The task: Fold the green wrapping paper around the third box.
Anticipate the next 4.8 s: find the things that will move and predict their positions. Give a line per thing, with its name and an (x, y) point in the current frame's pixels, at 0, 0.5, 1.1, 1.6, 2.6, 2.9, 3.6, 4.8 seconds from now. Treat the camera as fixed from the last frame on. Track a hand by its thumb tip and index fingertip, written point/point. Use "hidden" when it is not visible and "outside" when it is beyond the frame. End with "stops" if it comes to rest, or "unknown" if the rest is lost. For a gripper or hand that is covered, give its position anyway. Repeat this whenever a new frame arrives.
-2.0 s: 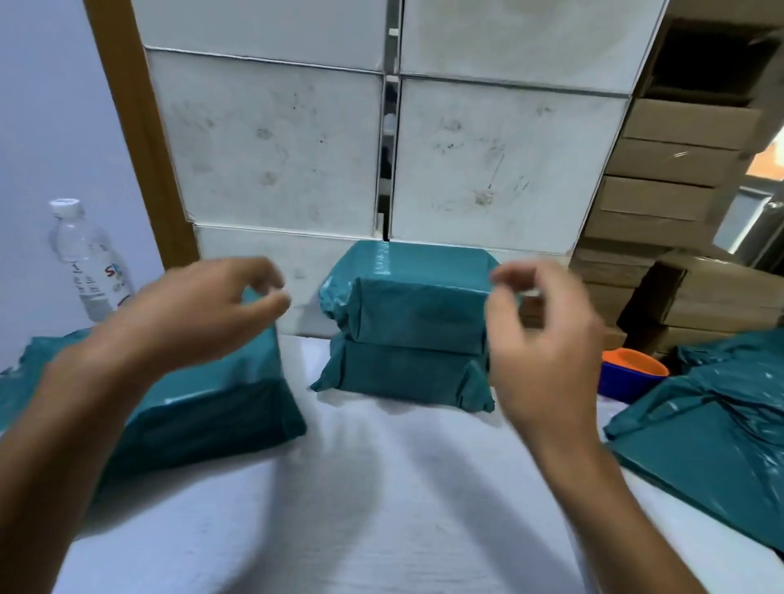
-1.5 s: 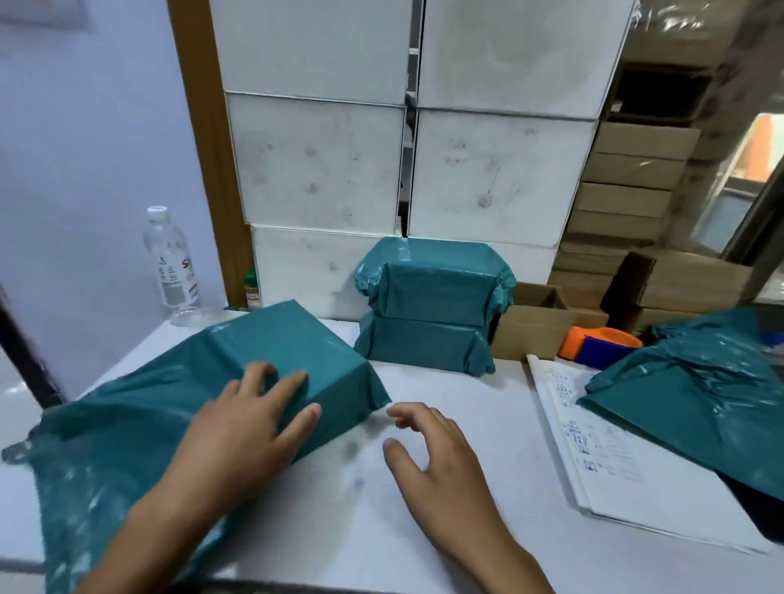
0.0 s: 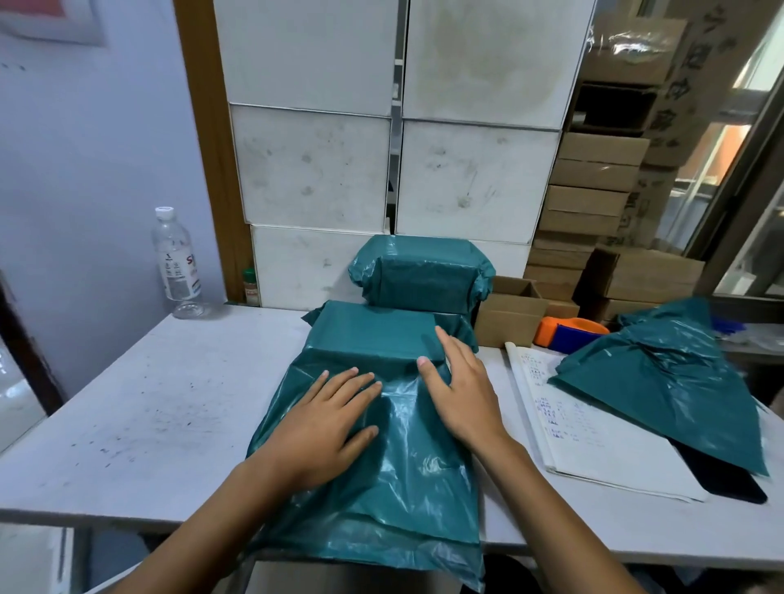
box in green plastic wrapping: (375, 344) (375, 343) (375, 340) (375, 343) (384, 357) (390, 347) (389, 345) (405, 375)
left hand: (377, 423)/(381, 376) (225, 455)/(291, 436) (279, 388)/(325, 367) (318, 381)/(333, 381) (339, 408)/(346, 414) (346, 385)/(351, 371) (356, 382)/(354, 333) (367, 426)/(345, 344)
right hand: (424, 355)/(440, 325) (465, 458)/(440, 420) (448, 412)/(413, 382) (444, 402)/(417, 378) (440, 425)/(430, 412) (445, 409)/(427, 368) (418, 387)/(424, 335) (438, 433)/(462, 352)

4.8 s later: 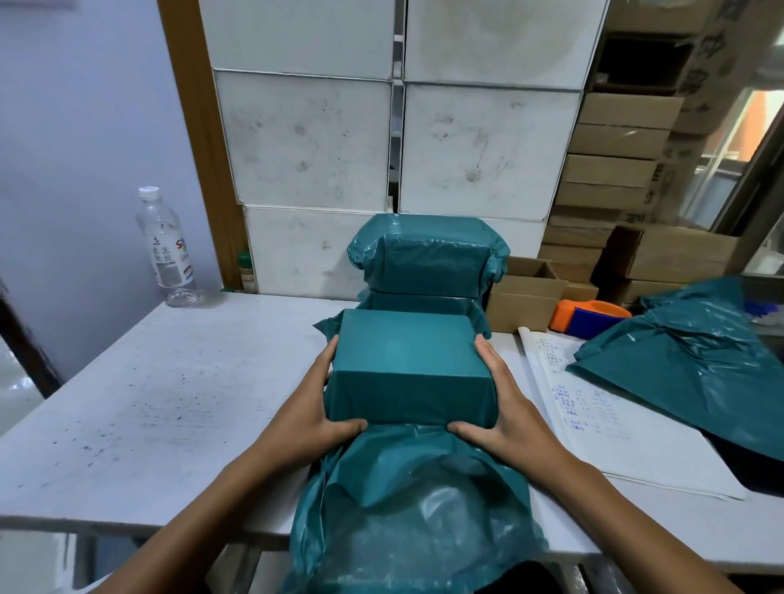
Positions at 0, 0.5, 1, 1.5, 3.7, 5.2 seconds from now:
box in green plastic wrapping: (410, 365) (408, 348) (409, 349) (410, 348) (402, 352) (403, 385)
left hand: (369, 421)/(344, 332) (371, 398)/(349, 314) (359, 381)/(315, 310) (319, 445)/(358, 432) (319, 344)/(324, 357) (324, 319)/(342, 334)
right hand: (447, 427)/(474, 338) (444, 406)/(467, 326) (463, 392)/(504, 316) (509, 447)/(480, 422) (463, 336)/(464, 336) (486, 345)/(470, 341)

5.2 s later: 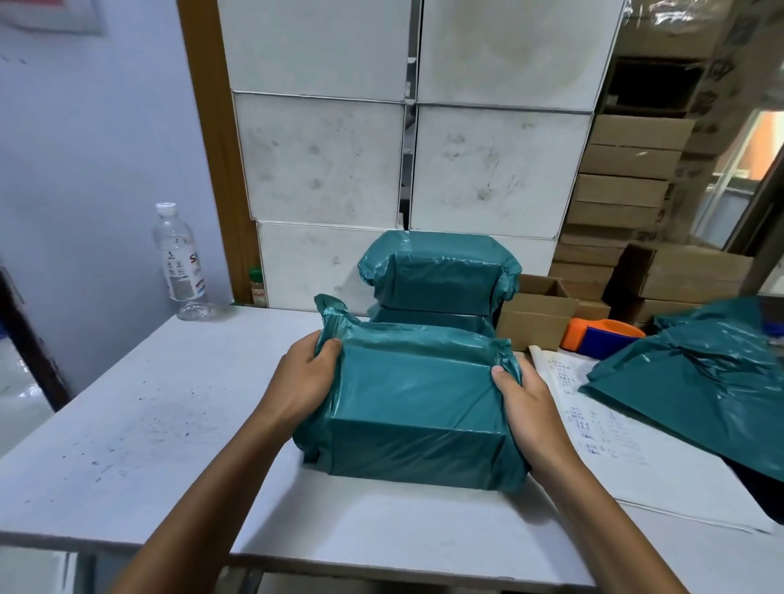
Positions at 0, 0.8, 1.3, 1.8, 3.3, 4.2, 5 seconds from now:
box in green plastic wrapping: (414, 404) (418, 423) (422, 426) stops
left hand: (335, 335)/(352, 351) (344, 344)/(361, 337) (412, 353)/(402, 355) (405, 366)/(412, 364) (361, 363)/(372, 374) (362, 368)/(376, 384) (372, 380)/(389, 362)
right hand: (498, 364)/(482, 360) (491, 370)/(496, 356) (452, 363)/(449, 357) (432, 351)/(426, 336) (481, 372)/(458, 378) (482, 377)/(460, 385) (465, 384)/(454, 362)

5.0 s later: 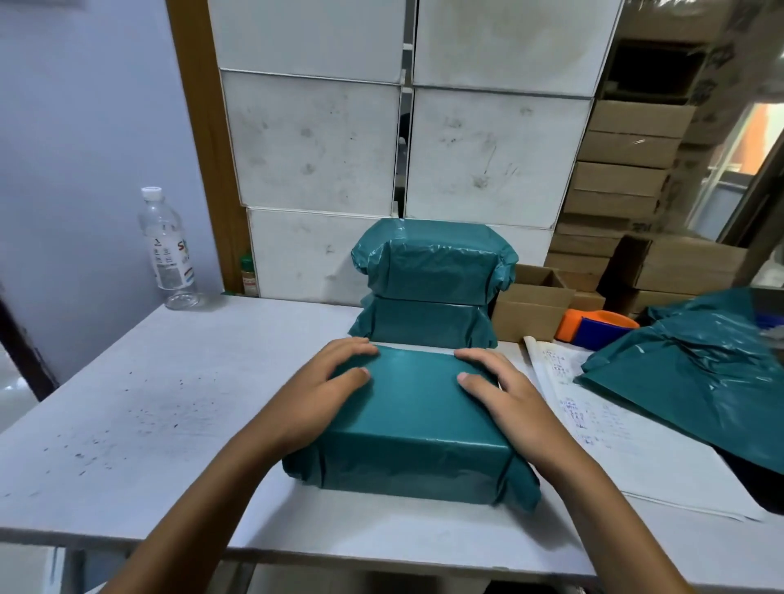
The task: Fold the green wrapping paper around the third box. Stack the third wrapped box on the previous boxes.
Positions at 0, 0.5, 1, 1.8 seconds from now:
box in green plastic wrapping: (413, 421) (410, 420) (441, 331) (445, 200)
left hand: (366, 370)/(384, 352) (279, 393)/(296, 384) (358, 366)/(359, 330) (394, 201)/(372, 189)
right hand: (461, 374)/(450, 352) (539, 423)/(523, 409) (534, 359)/(533, 328) (504, 203)/(510, 194)

